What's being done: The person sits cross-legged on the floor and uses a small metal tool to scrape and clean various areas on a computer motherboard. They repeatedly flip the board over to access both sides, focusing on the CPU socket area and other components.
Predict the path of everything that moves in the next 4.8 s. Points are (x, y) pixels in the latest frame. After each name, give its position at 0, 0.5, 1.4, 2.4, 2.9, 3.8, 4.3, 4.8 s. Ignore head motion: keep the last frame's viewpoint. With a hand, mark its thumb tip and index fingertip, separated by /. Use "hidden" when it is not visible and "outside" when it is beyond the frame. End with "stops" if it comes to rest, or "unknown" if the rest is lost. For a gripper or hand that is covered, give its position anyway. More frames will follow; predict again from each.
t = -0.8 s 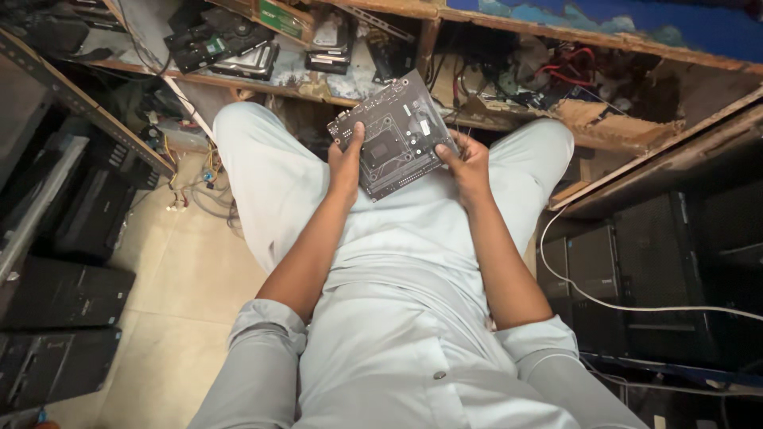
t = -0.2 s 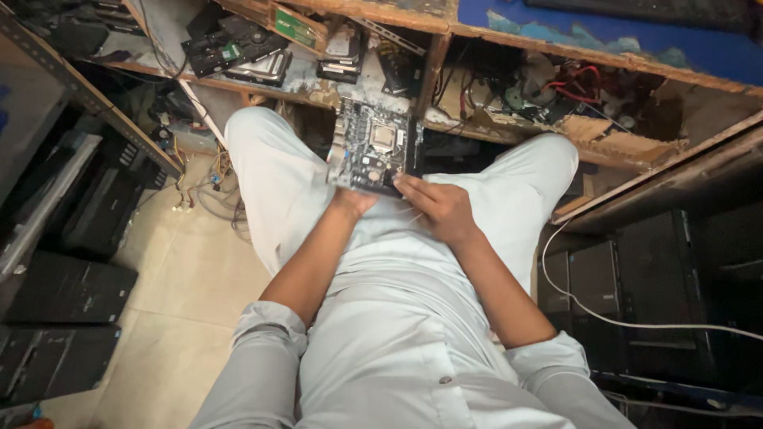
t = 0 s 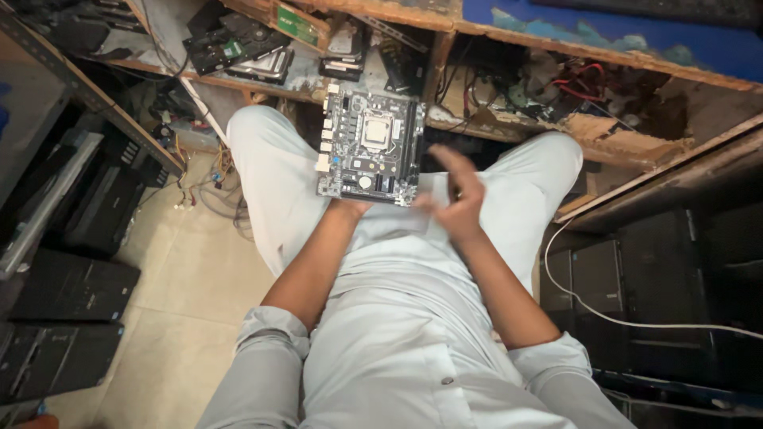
black computer motherboard: (370, 147) (388, 163) (418, 155) stops
left hand: (356, 143)/(376, 133) (365, 142)/(391, 136) (393, 151)/(391, 136) (395, 160)/(392, 143) (396, 155)/(394, 143) (361, 133)/(392, 140) (350, 134)/(392, 136) (351, 132)/(393, 137)
right hand: (420, 185)/(441, 151) (421, 165)/(421, 153) (441, 148)/(445, 147) (437, 152)/(440, 146) (435, 152)/(438, 147) (469, 135)/(444, 142) (486, 134)/(442, 142) (484, 133)/(443, 144)

